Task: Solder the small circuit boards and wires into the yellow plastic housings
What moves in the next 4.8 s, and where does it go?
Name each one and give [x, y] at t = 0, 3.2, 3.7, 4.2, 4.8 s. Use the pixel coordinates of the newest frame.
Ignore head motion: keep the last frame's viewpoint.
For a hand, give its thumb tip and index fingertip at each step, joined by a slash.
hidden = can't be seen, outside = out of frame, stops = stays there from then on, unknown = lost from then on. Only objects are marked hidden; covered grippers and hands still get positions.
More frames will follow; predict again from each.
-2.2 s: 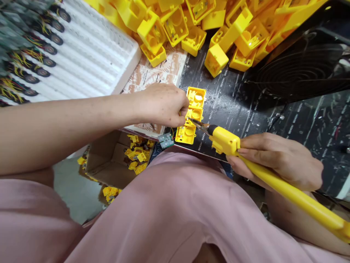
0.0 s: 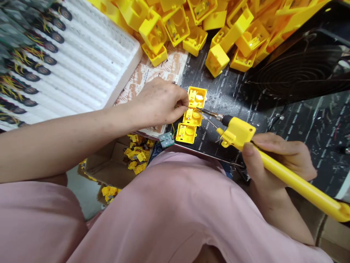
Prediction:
yellow soldering gun: [252, 146] [290, 117] [309, 112] [318, 117] [257, 124]
small circuit board with wires: hidden [139, 41] [231, 123] [237, 122] [192, 110]
left hand: [183, 106]/[182, 108] [153, 25]/[145, 36] [235, 113]/[223, 124] [231, 117]/[236, 115] [228, 91]/[214, 101]
right hand: [235, 143]/[252, 144] [251, 133]/[299, 108] [239, 121]/[267, 115] [247, 121]/[279, 117] [218, 134]/[224, 131]

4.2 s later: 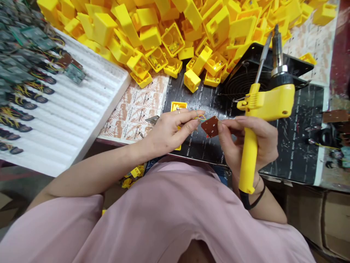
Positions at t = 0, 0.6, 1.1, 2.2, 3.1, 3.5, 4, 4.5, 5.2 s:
yellow soldering gun: [257, 117] [224, 126] [274, 122] [222, 128] [231, 130] [219, 127] [214, 127] [227, 129] [211, 127]
small circuit board with wires: [210, 126] [173, 120] hidden hidden hidden hidden hidden hidden hidden
left hand: [205, 123]/[211, 121] [195, 104]/[190, 112] [168, 110]/[168, 111] [168, 111]/[170, 114] [168, 110]/[170, 113] [169, 103]/[173, 105] [171, 105]/[173, 106] stops
right hand: [217, 125]/[232, 119] [198, 138]/[200, 135] [253, 148]/[277, 110] [202, 134]/[213, 135] [215, 133]/[225, 127] [206, 130]/[216, 120] [199, 128]/[208, 133] [212, 132]/[223, 132] [195, 130]/[206, 133]

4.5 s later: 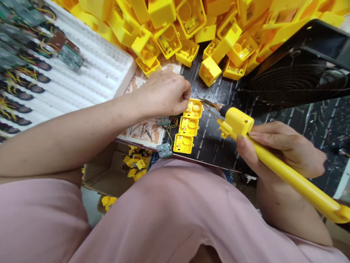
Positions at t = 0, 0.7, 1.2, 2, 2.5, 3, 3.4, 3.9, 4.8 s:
yellow soldering gun: [250, 137] [231, 133] [254, 135] [267, 145] [236, 137] [244, 137] [244, 137] [234, 137] [236, 136]
right hand: [229, 137]/[244, 140] [211, 135]/[224, 140] [230, 132]/[252, 117] [248, 138]/[277, 127] [217, 135]/[221, 127] [226, 133]/[241, 116] [226, 132]/[241, 115] [219, 133]/[223, 121] [218, 135]/[231, 140]

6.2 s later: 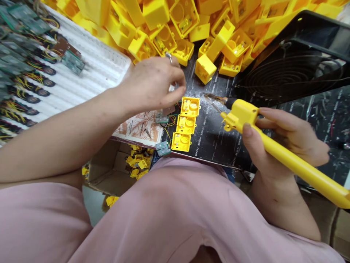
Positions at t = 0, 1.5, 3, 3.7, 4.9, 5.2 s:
yellow soldering gun: [254, 131] [276, 140] [207, 128] [213, 126] [234, 126] [236, 126]
small circuit board with wires: [73, 62] [73, 62] [73, 62] [73, 62] [58, 59] outside
yellow plastic housing: hidden [180, 103] [145, 119] [160, 138] [172, 133] [172, 133]
yellow plastic housing: hidden [207, 123] [186, 137] [195, 135] stops
yellow plastic housing: hidden [222, 105] [199, 143] [207, 142] [211, 139] [210, 142]
left hand: [182, 86]/[180, 89] [183, 124]/[196, 115] [153, 115]/[153, 107] [164, 142]/[166, 124] [79, 70]/[72, 65] outside
right hand: [239, 129]/[259, 110] [242, 142]/[244, 125] [190, 151]/[187, 138] [198, 144]/[191, 132] [212, 136]/[215, 127] [218, 134]/[212, 119]

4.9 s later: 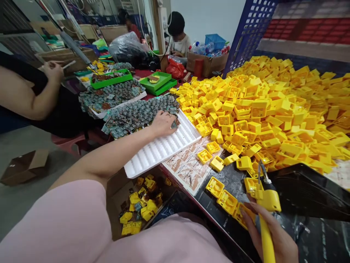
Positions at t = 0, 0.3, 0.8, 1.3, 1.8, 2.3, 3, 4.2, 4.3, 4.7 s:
yellow soldering gun: [266, 212] [269, 211] [261, 202] [265, 209] [269, 209] [269, 212] [277, 210] [253, 240] [251, 239] [259, 243]
small circuit board with wires: [174, 124] [163, 104] [231, 197] [236, 199] [219, 211] hidden hidden hidden hidden hidden
yellow plastic housing: [242, 215] [244, 216] [247, 218] [252, 221] stops
left hand: [175, 129]/[174, 126] [176, 101]/[170, 106] [227, 188]/[233, 182] [247, 185]/[245, 192] [233, 212]/[228, 205] [230, 208]/[228, 209] [217, 188]/[216, 192] [201, 180]/[199, 182] stops
right hand: [244, 212]/[247, 204] [250, 212]/[249, 195] [235, 201]/[241, 199] [236, 203]/[243, 203] [235, 209]/[242, 198] [239, 206]/[242, 204] [247, 212]/[249, 205] [235, 232]/[242, 240] [237, 232]/[244, 242] [241, 230]/[250, 240]

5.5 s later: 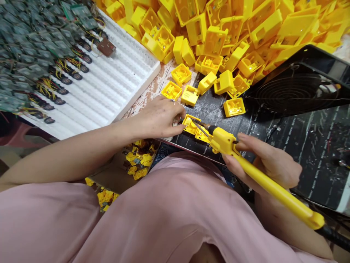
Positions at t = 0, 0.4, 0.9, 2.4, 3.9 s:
yellow soldering gun: [236, 155] [241, 156] [231, 154] [246, 141] [267, 139]
small circuit board with wires: hidden hidden hidden [73, 19] [226, 134]
left hand: [178, 124]/[178, 121] [181, 117]/[182, 118] [182, 117]/[182, 120] outside/[79, 17] [251, 117]/[228, 111]
right hand: [224, 153]/[227, 145] [226, 153]/[233, 146] [217, 149]/[225, 158] [234, 140]/[248, 121] [222, 140]/[243, 137]

